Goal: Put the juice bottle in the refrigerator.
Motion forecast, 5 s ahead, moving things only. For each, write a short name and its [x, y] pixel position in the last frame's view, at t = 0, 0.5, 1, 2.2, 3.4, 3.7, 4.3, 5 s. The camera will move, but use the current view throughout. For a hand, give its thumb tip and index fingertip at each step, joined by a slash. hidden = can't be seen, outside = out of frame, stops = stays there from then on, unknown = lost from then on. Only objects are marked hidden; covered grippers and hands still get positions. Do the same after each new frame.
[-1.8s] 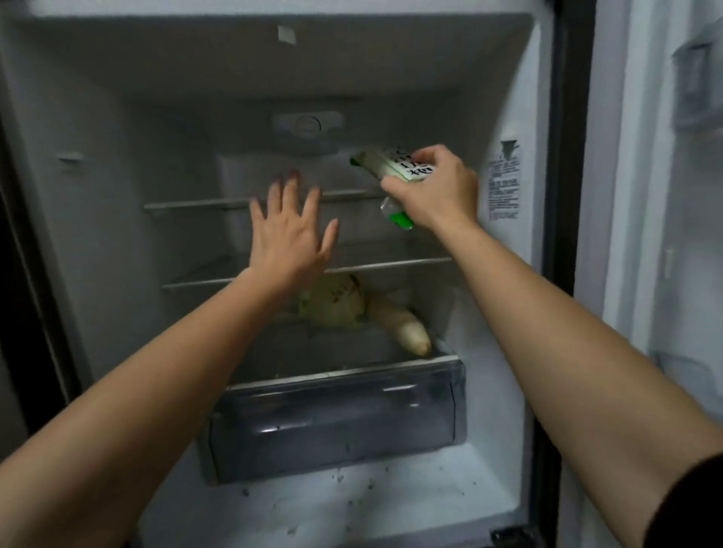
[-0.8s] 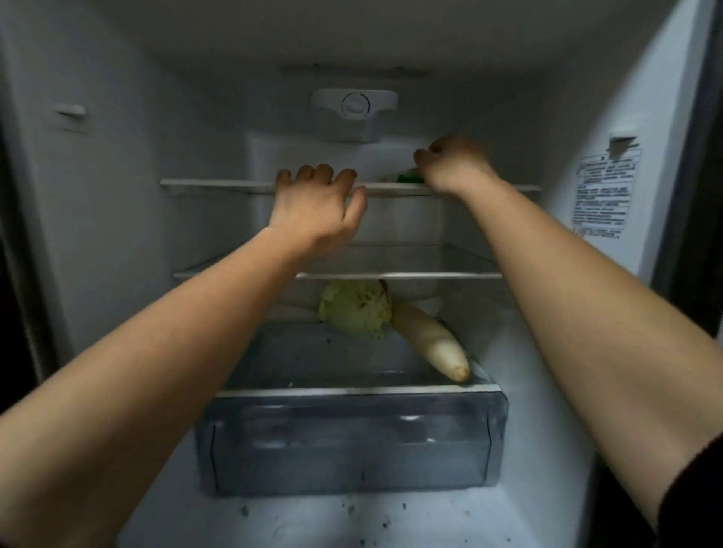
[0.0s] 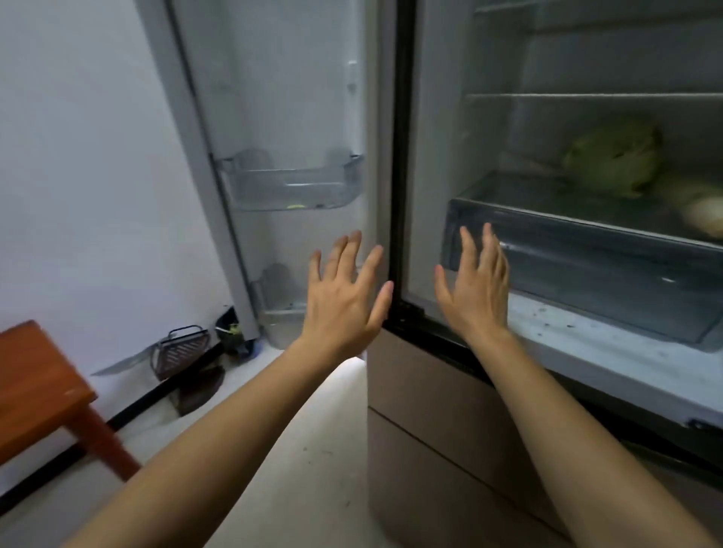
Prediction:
left hand: [385, 287]/[373, 257] outside outside outside outside outside outside outside
right hand: [439, 269]/[467, 233] outside/[2, 372] outside outside outside outside outside outside

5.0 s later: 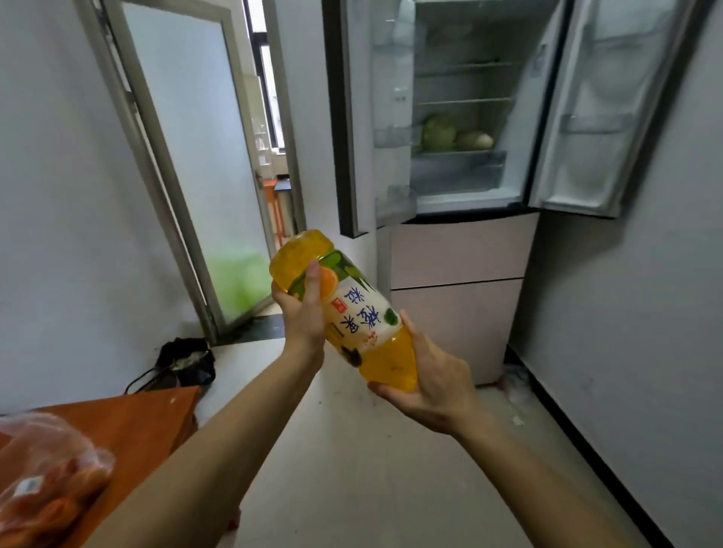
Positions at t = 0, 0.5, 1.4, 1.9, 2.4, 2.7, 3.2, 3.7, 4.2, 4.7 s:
orange juice bottle: [348, 313] [494, 208] [499, 120] [500, 99] [492, 85] [487, 81] [487, 82] [485, 84] [487, 83] [494, 86]
left hand: [313, 261]/[287, 270] [456, 184]/[432, 189] [484, 103]/[467, 111] [477, 85]/[467, 99] [468, 78]/[456, 96] [463, 98]/[454, 106] [460, 99]/[451, 107] [460, 99]/[451, 106] [461, 101]/[452, 107] [459, 140]/[449, 137]
right hand: [371, 383]/[404, 305] [492, 267]/[521, 223] [495, 156]/[518, 129] [499, 122]/[515, 97] [492, 103]/[508, 79] [485, 87]/[502, 66] [481, 82]/[503, 73] [479, 86]/[499, 75] [488, 89]/[503, 81] [486, 144]/[491, 138]

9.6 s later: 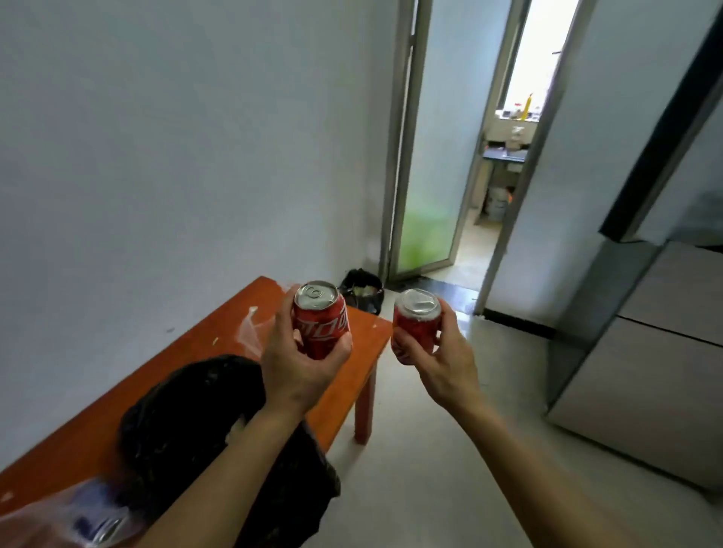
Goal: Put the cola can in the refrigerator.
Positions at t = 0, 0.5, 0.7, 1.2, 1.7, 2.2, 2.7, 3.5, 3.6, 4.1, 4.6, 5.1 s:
red cola can: [321, 320] outside outside outside outside [712, 195] [704, 207] [700, 212] stops
red cola can: [416, 325] outside outside outside outside outside outside outside stops
clear plastic drinks bag: [68, 520] [68, 520] [68, 520] [68, 520] [68, 520] [68, 520] [68, 520] [68, 520] [68, 520] [68, 520] [68, 520] outside
left hand: [349, 338]/[301, 285] outside outside outside outside outside/[703, 183] [722, 209]/[698, 189] [671, 268]/[641, 249] [655, 274]/[625, 254] [512, 418]/[451, 410] outside outside
right hand: [396, 332]/[421, 297] outside outside outside outside outside outside [698, 258]/[702, 229] [678, 262]/[678, 232] [521, 356]/[507, 299] [303, 462]/[275, 426] [67, 533]/[51, 543]

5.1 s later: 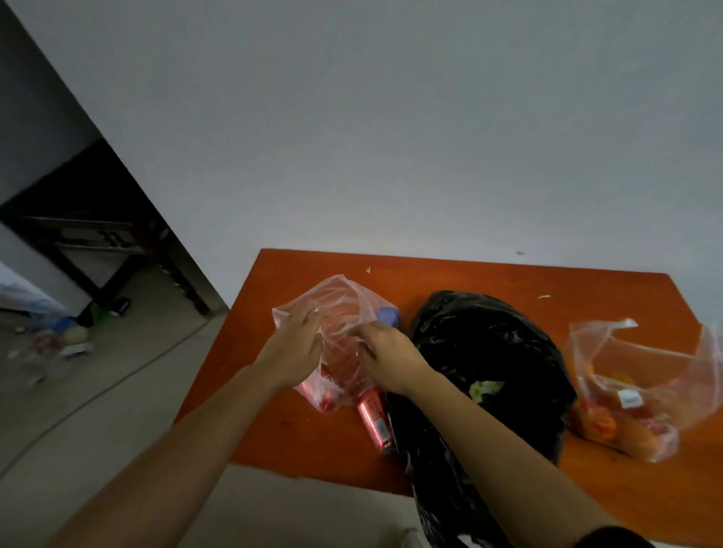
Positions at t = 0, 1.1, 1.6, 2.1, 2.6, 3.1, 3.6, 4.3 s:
red cola can: [320, 392] [328, 384] [340, 379] [334, 316] [334, 270] outside hidden hidden
red cola can: [376, 419] [372, 393] [364, 397] [374, 360] [389, 338] outside hidden hidden
left hand: [323, 333]/[326, 311] [317, 402]/[339, 370] [342, 399]/[351, 370] [350, 325]/[347, 296] [354, 283]/[353, 246] outside unknown
right hand: [358, 342]/[352, 335] [367, 406]/[386, 363] [365, 412]/[366, 374] [363, 366]/[389, 328] [379, 329]/[445, 309] unknown

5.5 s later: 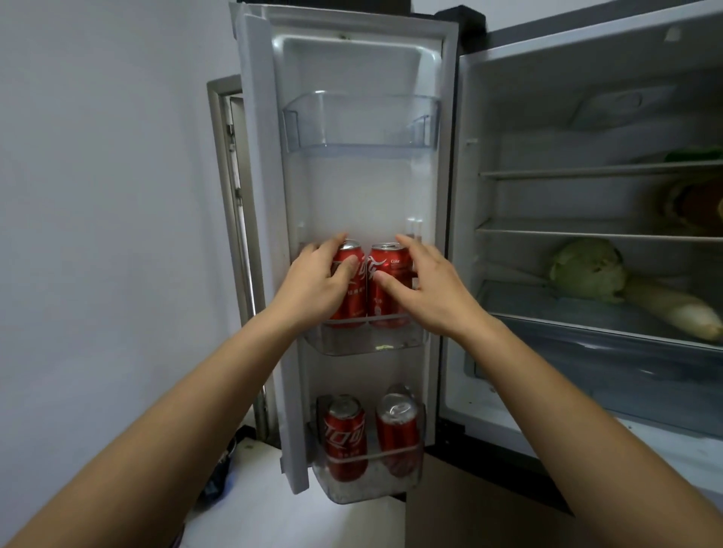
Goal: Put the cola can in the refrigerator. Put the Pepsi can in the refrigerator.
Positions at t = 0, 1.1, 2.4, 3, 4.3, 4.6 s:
left hand: [354, 254]/[343, 229] outside unknown
right hand: [376, 272]/[396, 231] outside unknown

